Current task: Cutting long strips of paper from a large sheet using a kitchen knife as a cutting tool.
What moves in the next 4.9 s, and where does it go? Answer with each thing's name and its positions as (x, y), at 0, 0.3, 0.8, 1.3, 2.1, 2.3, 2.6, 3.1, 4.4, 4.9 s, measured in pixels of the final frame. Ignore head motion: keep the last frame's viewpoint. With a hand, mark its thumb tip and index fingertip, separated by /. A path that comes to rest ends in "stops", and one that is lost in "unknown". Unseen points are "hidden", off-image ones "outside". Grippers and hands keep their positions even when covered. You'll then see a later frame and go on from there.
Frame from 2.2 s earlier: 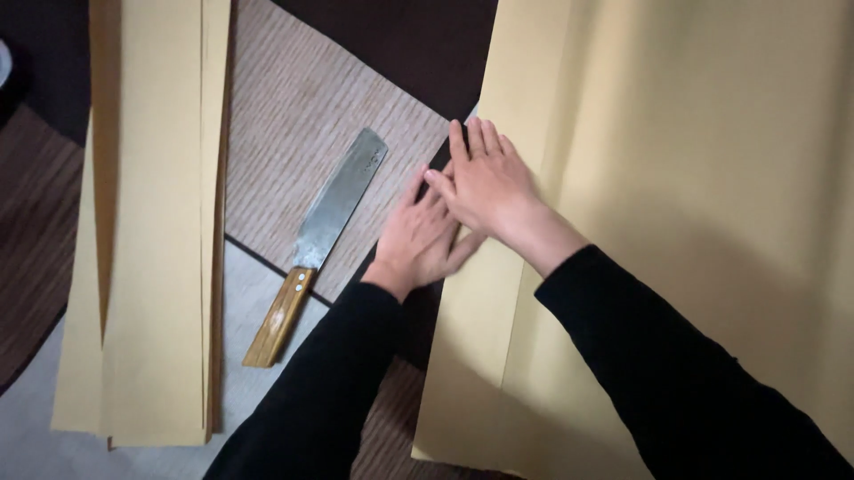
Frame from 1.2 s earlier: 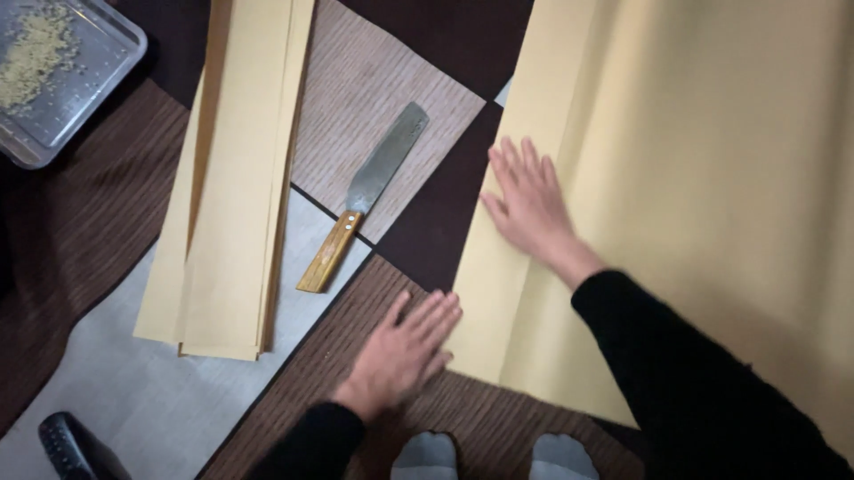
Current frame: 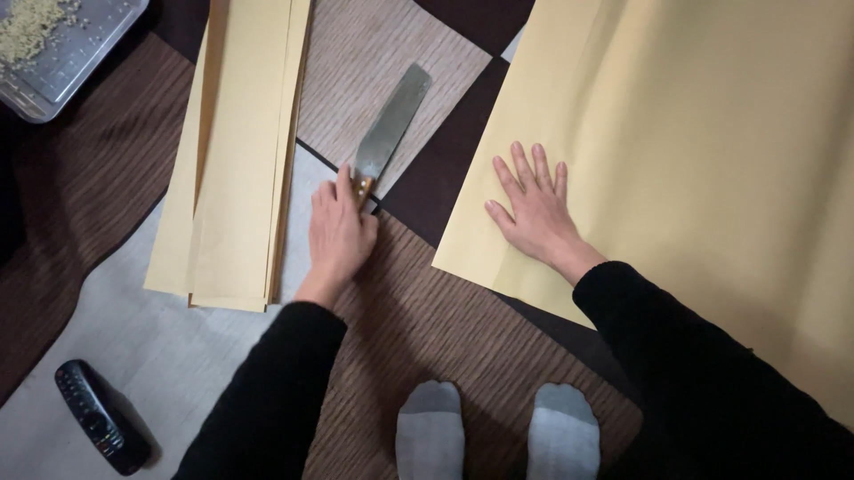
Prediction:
kitchen knife with wooden handle: (375, 157) (395, 236) (422, 350) (420, 344) (406, 335) (405, 333) (402, 337) (405, 326) (399, 333) (402, 321)
left hand: (363, 220)/(346, 171) (384, 285)/(363, 263) (403, 387)/(389, 359) (405, 383)/(389, 358) (399, 376)/(378, 356) (399, 375)/(378, 354) (395, 378)/(374, 357) (399, 369)/(378, 349) (394, 374)/(373, 354) (398, 361)/(377, 341)
right hand: (487, 203)/(496, 162) (490, 200)/(497, 162) (489, 204)/(495, 160) (488, 206)/(496, 160) (487, 209)/(498, 161) (487, 210)/(498, 162) (487, 211)/(498, 162) (488, 212)/(498, 163) (481, 228)/(491, 180) (481, 230)/(494, 180)

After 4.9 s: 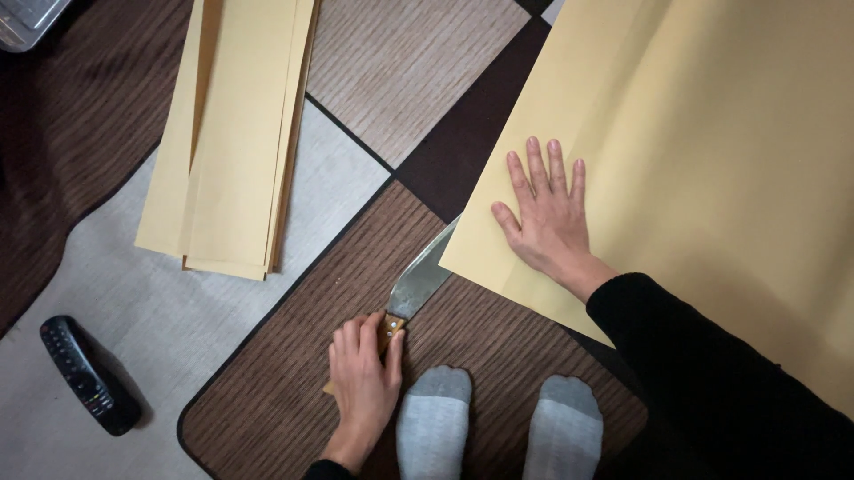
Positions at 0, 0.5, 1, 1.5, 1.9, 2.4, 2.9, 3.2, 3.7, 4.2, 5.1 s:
kitchen knife with wooden handle: (407, 296) (413, 281) (417, 266) (421, 256) (421, 269) (428, 252) (433, 232) (436, 221) (430, 225) (430, 225) (427, 232)
left hand: (401, 336)/(380, 314) (406, 318)/(385, 297) (410, 304)/(388, 282) (415, 295)/(394, 274) (413, 305)/(394, 282) (419, 288)/(398, 266) (428, 265)/(409, 247) (430, 256)/(412, 233) (481, 280)/(482, 248) (473, 272)/(474, 241) (420, 266)/(400, 242)
right hand: (497, 206)/(515, 153) (498, 206)/(520, 152) (497, 205)/(521, 151) (495, 209)/(518, 156) (492, 228)/(516, 174) (491, 229)/(515, 174) (489, 228)/(511, 176) (488, 229)/(509, 178) (499, 201)/(508, 163) (530, 85)/(548, 38) (527, 84)/(548, 36)

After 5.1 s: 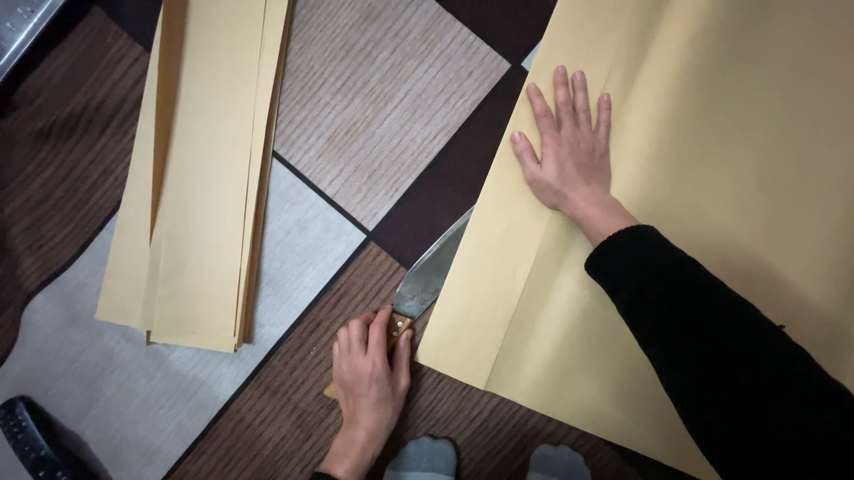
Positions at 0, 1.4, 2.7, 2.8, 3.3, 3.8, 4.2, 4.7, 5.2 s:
kitchen knife with wooden handle: (415, 293) (434, 231) (453, 190) (453, 184) (460, 161) (473, 130) (485, 99) (487, 101) (494, 81)
left hand: (407, 334)/(385, 307) (424, 268)/(406, 242) (445, 226)/(428, 201) (445, 221)/(429, 196) (451, 199)/(435, 174) (465, 166)/(447, 140) (473, 137)/(456, 111) (476, 139)/(461, 109) (482, 118)/(467, 89)
right hand: (516, 136)/(537, 84) (522, 131)/(543, 81) (522, 128)/(551, 76) (522, 127)/(551, 75) (524, 124)/(554, 71) stops

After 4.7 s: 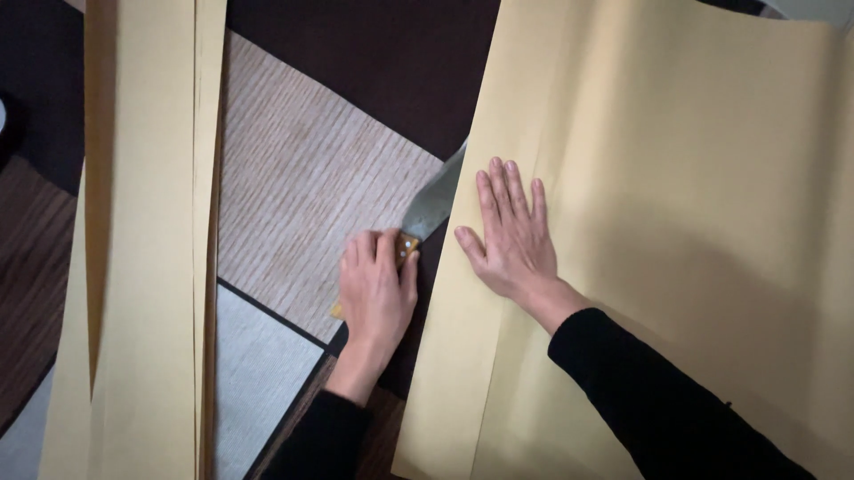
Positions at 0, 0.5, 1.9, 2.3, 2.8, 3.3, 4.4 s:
kitchen knife with wooden handle: (422, 217) (425, 196) (438, 138) (436, 117) (440, 86) (444, 56) (441, 22)
left hand: (417, 256)/(398, 232) (420, 235)/(401, 212) (433, 183)/(414, 158) (431, 162)/(411, 138) (435, 132)/(414, 108) (438, 101)/(418, 77) (438, 69)/(415, 51)
right hand: (461, 229)/(482, 174) (459, 230)/(482, 176) (456, 223)/(482, 169) (455, 224)/(479, 169) (452, 223)/(476, 169) (451, 223)/(475, 168) (446, 234)/(464, 173)

